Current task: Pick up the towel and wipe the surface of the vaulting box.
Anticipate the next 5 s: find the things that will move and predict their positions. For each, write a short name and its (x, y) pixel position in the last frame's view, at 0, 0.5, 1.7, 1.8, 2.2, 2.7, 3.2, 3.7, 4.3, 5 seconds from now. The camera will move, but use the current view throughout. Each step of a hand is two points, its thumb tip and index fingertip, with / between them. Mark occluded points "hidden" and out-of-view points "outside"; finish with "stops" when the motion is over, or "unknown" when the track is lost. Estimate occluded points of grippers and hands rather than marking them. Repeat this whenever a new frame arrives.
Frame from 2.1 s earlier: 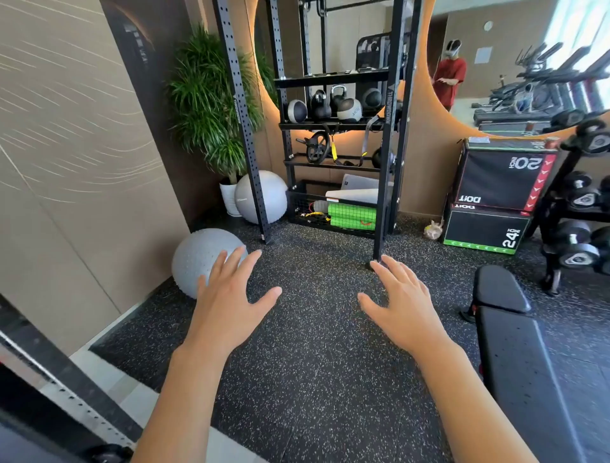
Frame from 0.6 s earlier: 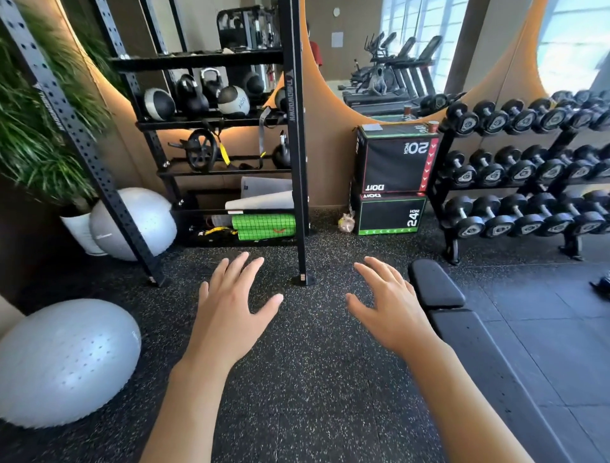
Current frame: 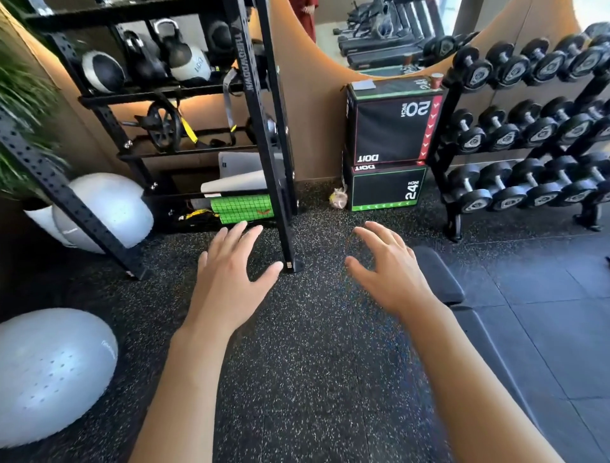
left hand: (278, 259)/(259, 223) (295, 204)/(281, 179) (300, 121)/(293, 104) (314, 113)/(307, 98) (354, 96)/(348, 81) (368, 84)/(364, 69) (350, 67)/(348, 54) (348, 64)/(345, 54) (373, 54)/(369, 47) (367, 53)/(364, 46)
right hand: (349, 256)/(358, 225) (347, 206)/(357, 185) (332, 122)/(342, 112) (346, 115)/(355, 105) (382, 99)/(389, 93) (393, 92)/(401, 84) (373, 73)/(381, 66) (369, 68)/(376, 61) (391, 59)/(395, 54) (379, 60)/(384, 55)

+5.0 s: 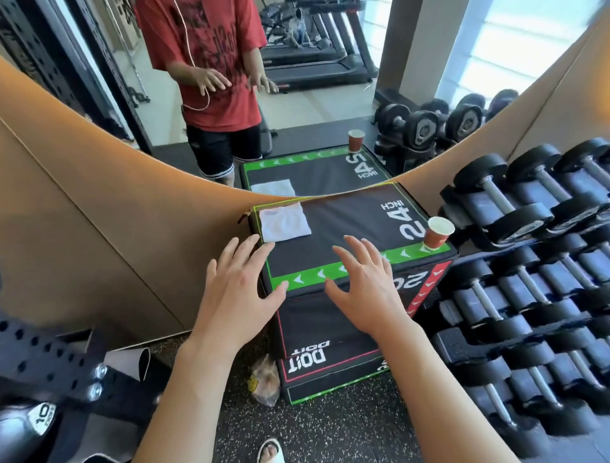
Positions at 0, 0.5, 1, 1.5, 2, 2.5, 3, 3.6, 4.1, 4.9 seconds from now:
white towel: (284, 222) (284, 222) (284, 222) (279, 218) (316, 234) (332, 243) (329, 246) (330, 251) stops
left hand: (284, 278)/(271, 241) (266, 235)/(260, 209) (262, 219)/(251, 199) (261, 227)/(251, 211) (299, 237)/(295, 221) (316, 270)/(309, 252) (315, 274)/(309, 253) (317, 268)/(310, 250) (320, 264)/(312, 250) (317, 258)/(312, 244)
right hand: (328, 279)/(338, 247) (293, 241)/(304, 215) (280, 224)/(283, 208) (285, 230)/(282, 225) (320, 249)/(320, 245) (330, 256)/(332, 240) (322, 259)/(330, 240) (327, 254)/(335, 249) (323, 262)/(328, 247) (324, 266)/(330, 259)

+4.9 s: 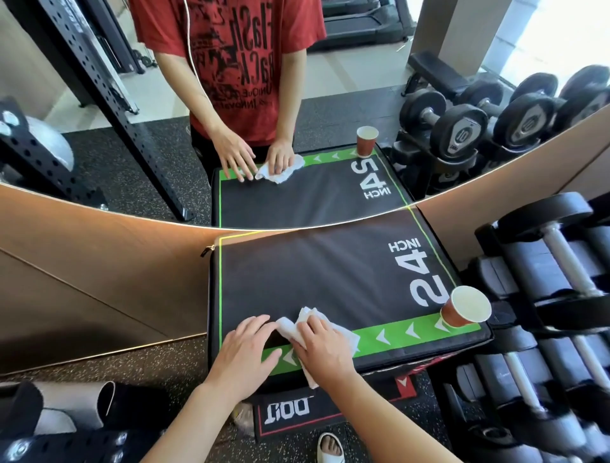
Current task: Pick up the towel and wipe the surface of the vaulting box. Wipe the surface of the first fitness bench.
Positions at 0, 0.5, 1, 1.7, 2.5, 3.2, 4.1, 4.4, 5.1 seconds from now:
white towel: (307, 324) (336, 322) outside hidden hidden hidden hidden hidden outside
left hand: (279, 345)/(278, 318) (296, 333)/(301, 303) (308, 436)/(330, 396) outside unknown
right hand: (294, 345)/(304, 336) (338, 324)/(351, 332) outside unknown

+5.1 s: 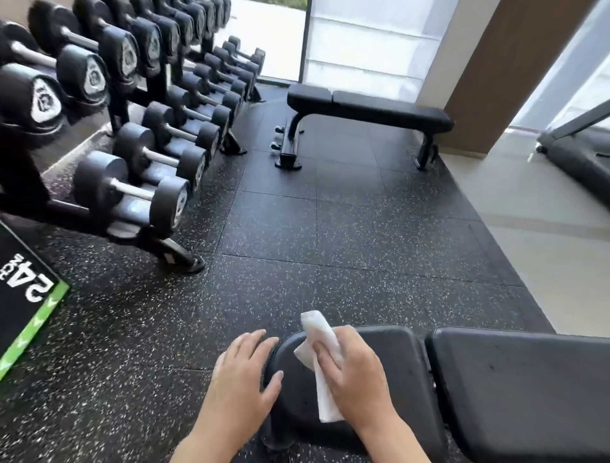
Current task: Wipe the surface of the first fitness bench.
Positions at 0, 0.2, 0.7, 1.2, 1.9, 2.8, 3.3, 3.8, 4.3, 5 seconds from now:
white towel: (320, 349) (310, 349) (297, 379) (298, 341) (289, 384) (295, 354) (289, 357) (299, 393) (295, 331) (268, 370)
left hand: (282, 370)/(276, 333) (282, 386)/(278, 350) (280, 408)/(280, 364) (276, 408)/(277, 364) (266, 404)/(267, 365) (263, 393)/(260, 365) (265, 384)/(264, 364) (266, 384)/(266, 368) (265, 394)/(262, 372) (246, 381)/(247, 360)
right hand: (319, 343)/(328, 350) (309, 346)/(313, 345) (294, 390)/(295, 371) (293, 340)/(296, 334) (285, 389)/(294, 383) (288, 350)/(303, 357) (284, 361)/(288, 348) (291, 392)/(302, 391) (286, 316)/(302, 323) (261, 348)/(273, 354)

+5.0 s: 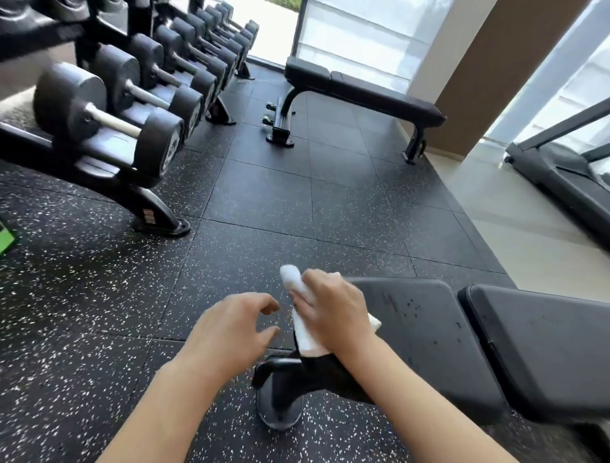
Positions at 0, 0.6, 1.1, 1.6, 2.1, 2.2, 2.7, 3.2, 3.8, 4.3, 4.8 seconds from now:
white towel: (304, 313) (356, 282) (387, 290) (408, 338) (387, 343) (405, 324) (395, 337) (400, 359) (374, 353) (450, 352) (437, 296)
left hand: (278, 325)/(277, 302) (321, 340)/(324, 310) (346, 344)/(343, 314) (353, 333)/(354, 312) (343, 329)/(346, 312) (342, 328)/(345, 314) (341, 330)/(346, 315) (353, 330)/(356, 317) (330, 316)/(338, 311) (345, 326)/(349, 321) (361, 331)/(363, 323)
right hand: (295, 288)/(310, 295) (350, 268)/(368, 278) (380, 275)/(397, 286) (401, 333)/(423, 338) (377, 341)/(385, 342) (401, 314)/(402, 311) (383, 331)/(398, 332) (384, 353)/(399, 357) (367, 344)/(376, 345) (440, 345)/(464, 356) (435, 281)/(442, 289)

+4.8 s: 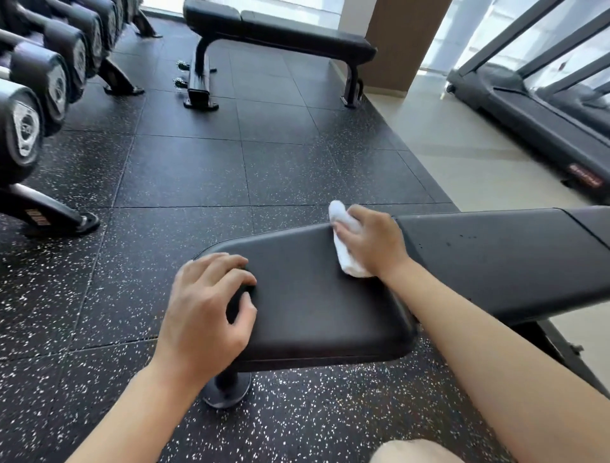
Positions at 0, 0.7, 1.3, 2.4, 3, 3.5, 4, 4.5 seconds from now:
white towel: (345, 239) (344, 222) (358, 261) (347, 217) (359, 256) (267, 297) (322, 235) (195, 311)
left hand: (244, 297)/(250, 287) (274, 305)/(277, 287) (272, 304)/(278, 286) (241, 294)/(252, 290) (234, 292)/(244, 298) (220, 291)/(231, 293) (223, 297)/(233, 300) (156, 294)/(165, 292)
right hand: (339, 222)/(351, 229) (337, 210)/(354, 218) (345, 252)/(366, 258) (341, 207)/(361, 216) (345, 247)/(367, 253) (248, 290)/(266, 291) (316, 218)/(334, 228) (172, 299)/(194, 299)

